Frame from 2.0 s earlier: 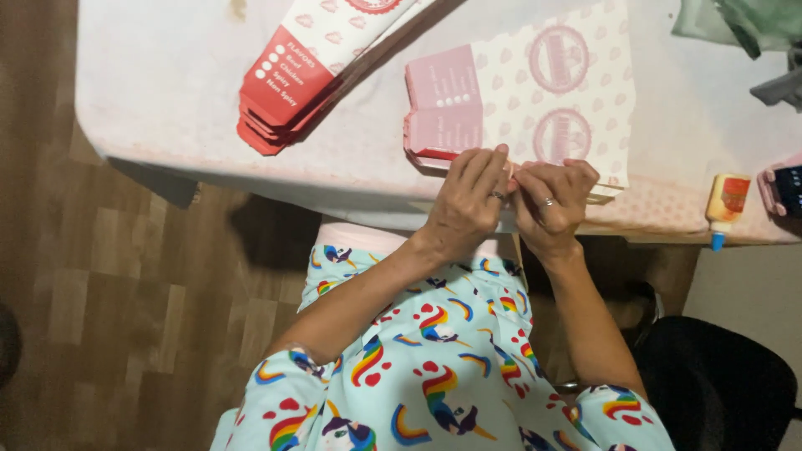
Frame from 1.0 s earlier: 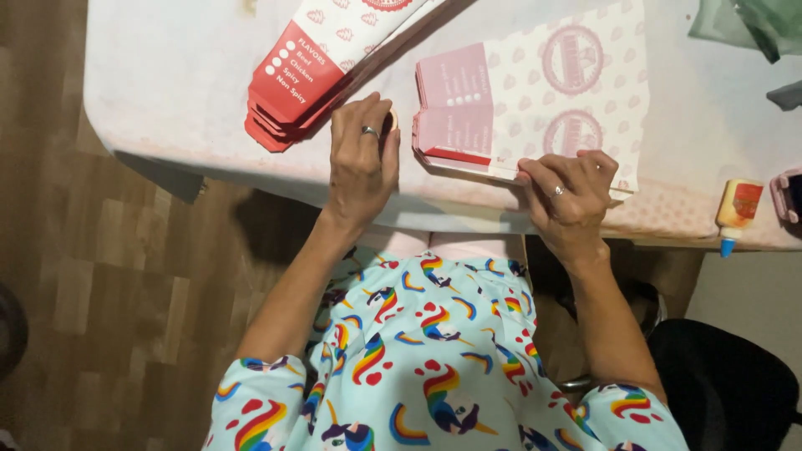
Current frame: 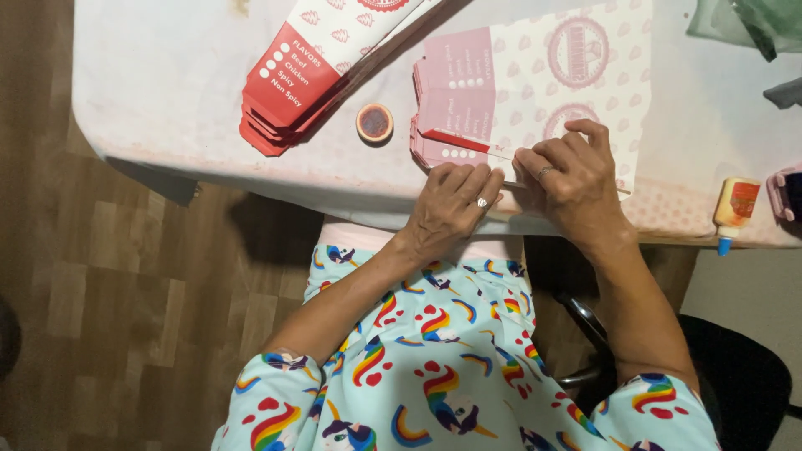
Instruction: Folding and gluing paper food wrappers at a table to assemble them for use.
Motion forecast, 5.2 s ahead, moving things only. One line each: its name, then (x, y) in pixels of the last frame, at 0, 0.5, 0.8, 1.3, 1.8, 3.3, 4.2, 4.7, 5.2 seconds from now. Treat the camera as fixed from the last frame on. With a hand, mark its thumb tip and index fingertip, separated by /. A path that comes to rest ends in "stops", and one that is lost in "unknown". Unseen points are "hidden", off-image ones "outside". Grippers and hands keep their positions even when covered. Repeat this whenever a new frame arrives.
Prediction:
red and white shawarma paper wrapper: (541, 90) (530, 101) (531, 103) (540, 125) (544, 128) (552, 135) (546, 135) stops
left hand: (498, 193)/(504, 169) (511, 188)/(503, 149) (511, 187)/(503, 151) (512, 186)/(504, 151) (494, 175)/(497, 155) (462, 136)/(457, 162) (482, 153)/(485, 152) (498, 157)/(507, 149) (504, 158)/(513, 147)
right hand: (520, 151)/(522, 158) (536, 14)/(536, 8) (551, 37)/(556, 34) (516, 149)/(520, 152) (517, 151)/(519, 155) (601, 179)/(603, 176) (593, 173)/(595, 180) (588, 176)/(579, 174) (588, 185)/(570, 170)

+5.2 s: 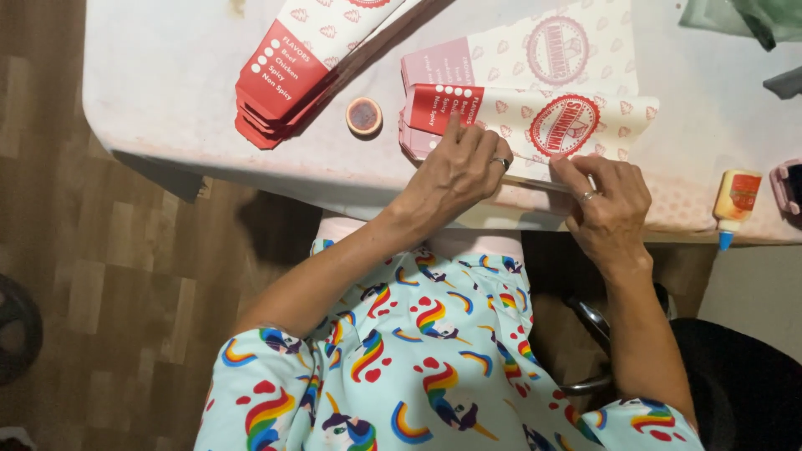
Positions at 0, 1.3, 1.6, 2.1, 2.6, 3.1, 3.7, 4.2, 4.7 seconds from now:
red and white shawarma paper wrapper: (526, 123) (522, 118) (549, 114) (522, 122) (539, 111) (512, 119) (522, 119) (527, 111) (343, 9)
small round orange cap: (363, 116) hidden hidden (612, 92) hidden hidden (663, 119) (672, 123) (672, 123)
left hand: (489, 151)/(497, 140) (485, 184)/(507, 173) (482, 182)/(512, 172) (479, 167)/(526, 146) (471, 181)/(516, 163) (479, 167)/(526, 149) (487, 158)/(520, 143) (492, 126)/(532, 118) (357, 38)/(300, 7)
right hand: (574, 177)/(555, 162) (477, 116)/(469, 95) (441, 98)/(426, 82) (604, 98)/(604, 82) (438, 102)/(424, 88) (520, 113)/(513, 96) (660, 120)/(664, 104) (671, 128)/(669, 112) (670, 127)/(671, 112)

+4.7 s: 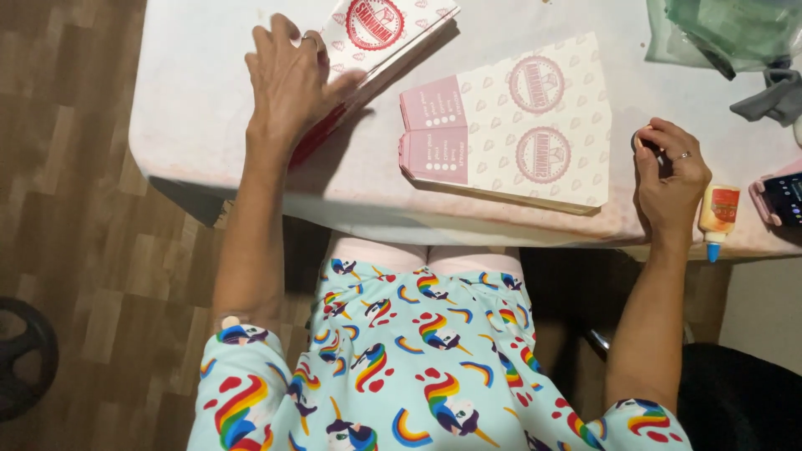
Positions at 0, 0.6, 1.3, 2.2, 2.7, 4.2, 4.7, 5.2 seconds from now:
red and white shawarma paper wrapper: (351, 53) (352, 54) (357, 54) (339, 66) stops
left hand: (362, 75)/(314, 52) (353, 112)/(314, 22) (358, 110)/(341, 27) (426, 185)/(418, 113) (435, 185)/(419, 142) (433, 169)/(429, 170) stops
right hand: (645, 144)/(644, 131) (637, 152)/(654, 126) (539, 193)/(553, 180) (554, 210)/(603, 168) (522, 196)/(528, 178) (503, 186)/(509, 182) stops

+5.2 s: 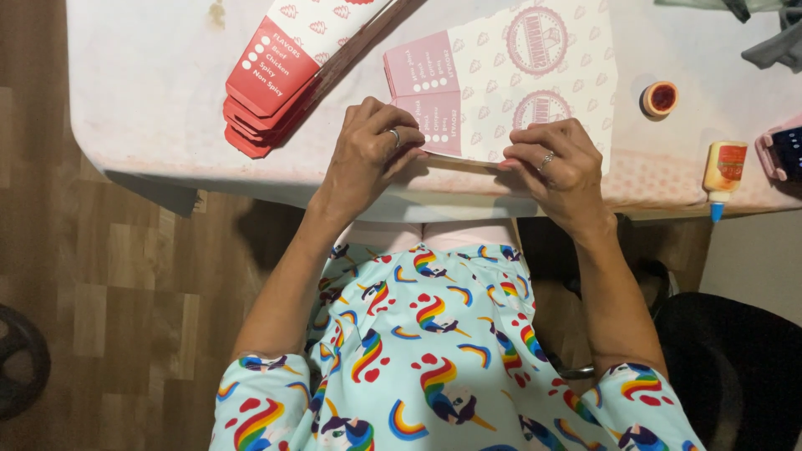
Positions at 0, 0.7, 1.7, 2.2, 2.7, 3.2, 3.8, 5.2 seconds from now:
left hand: (429, 149)/(419, 143) (429, 142)/(418, 140) (425, 147)/(417, 140) (419, 142)/(409, 145) (415, 132)/(399, 143) (416, 132)/(400, 140) (431, 162)/(443, 147) (459, 190)/(479, 146)
right hand: (501, 155)/(506, 153) (498, 159)/(507, 152) (462, 151)/(465, 153) (463, 148)/(469, 152) (463, 143)/(471, 143) (467, 146)/(471, 138) (472, 144)/(480, 140) (535, 152)/(544, 149)

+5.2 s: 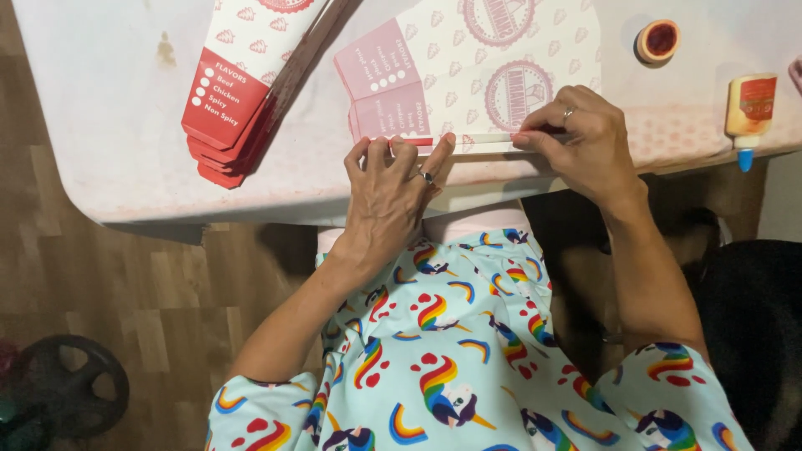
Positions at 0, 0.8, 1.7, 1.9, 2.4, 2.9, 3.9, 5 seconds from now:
small round orange cap: (658, 40) (658, 40) (658, 38) (628, 62) (603, 127) (606, 128) (470, 141) hidden
left hand: (439, 186)/(450, 138) (441, 193)/(462, 138) (439, 189)/(460, 136) (440, 190)/(461, 135) (440, 189)/(456, 135) (439, 184)/(455, 137) (446, 183)/(410, 123) (383, 135)/(370, 120)
right hand: (514, 132)/(523, 128) (534, 129)/(552, 130) (630, 53)/(655, 49) (612, 62)/(623, 56) (581, 140)/(593, 123) (583, 138)/(598, 124) (447, 156)/(464, 110) (462, 149)/(459, 143)

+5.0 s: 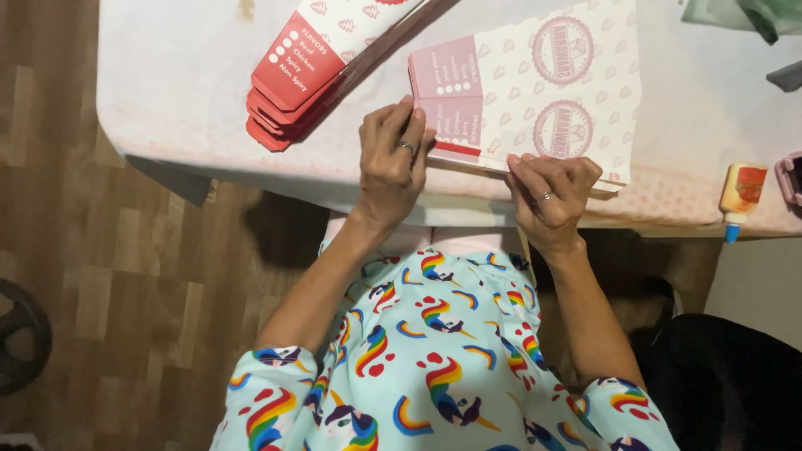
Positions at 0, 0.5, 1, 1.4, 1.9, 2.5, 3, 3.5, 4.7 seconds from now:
red and white shawarma paper wrapper: (531, 94) (535, 91) (531, 97) (533, 90) (528, 94) (519, 93) (528, 119) (529, 121) (533, 126)
left hand: (443, 136)/(434, 119) (399, 119)/(389, 100) (461, 184)/(471, 169) (476, 185)/(491, 169) (499, 181)/(498, 144) (497, 180)/(497, 146) (488, 169)/(487, 150) (463, 137)/(453, 141) (465, 138)/(464, 141)
right hand: (508, 166)/(510, 160) (508, 167)/(512, 159) (511, 155)/(511, 158) (509, 146)/(512, 154) (528, 32)/(533, 27) (532, 89)/(530, 93) (500, 143)/(504, 146) (543, 158)/(545, 158) (580, 168)/(585, 171)

